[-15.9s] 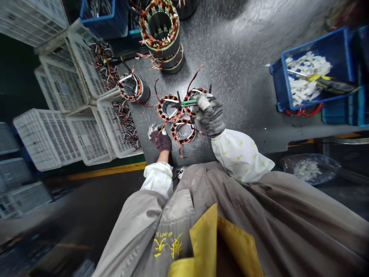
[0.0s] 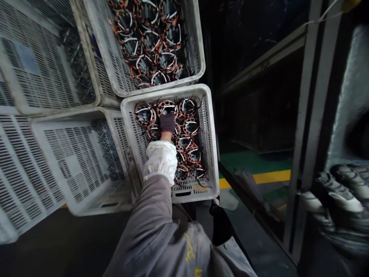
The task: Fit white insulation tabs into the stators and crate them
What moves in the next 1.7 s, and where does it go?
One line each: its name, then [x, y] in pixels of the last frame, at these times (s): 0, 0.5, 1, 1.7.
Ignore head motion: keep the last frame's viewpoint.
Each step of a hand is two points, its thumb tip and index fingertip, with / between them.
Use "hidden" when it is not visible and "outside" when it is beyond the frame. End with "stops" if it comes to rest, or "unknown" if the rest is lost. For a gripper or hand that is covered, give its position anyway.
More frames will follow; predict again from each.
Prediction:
copper-wound stator with white leads: [167, 111] [174, 138] [174, 138] hidden

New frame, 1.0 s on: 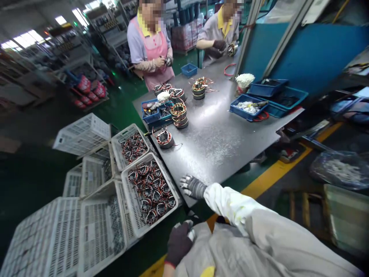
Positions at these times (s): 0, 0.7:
left hand: [190, 232]/[191, 224] [209, 153]/[206, 146]
right hand: [184, 190]/[179, 186] [219, 155]/[213, 153]

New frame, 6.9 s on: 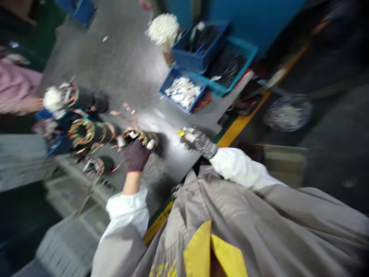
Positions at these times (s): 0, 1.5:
yellow and black screwdriver: [184, 135] [180, 144]
left hand: [149, 141]/[145, 146] [129, 143]/[136, 143]
right hand: [181, 136]/[178, 139] [181, 146]/[179, 142]

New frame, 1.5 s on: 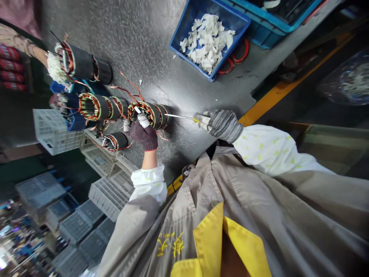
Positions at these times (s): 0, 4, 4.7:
stack of copper-wound stators: [149, 115] [151, 119] [156, 127]
yellow and black screwdriver: [198, 120] [188, 32] [188, 32]
left hand: [138, 118]/[146, 119] [162, 124]/[158, 121] [169, 129]/[166, 122]
right hand: [199, 124]/[196, 118] outside outside

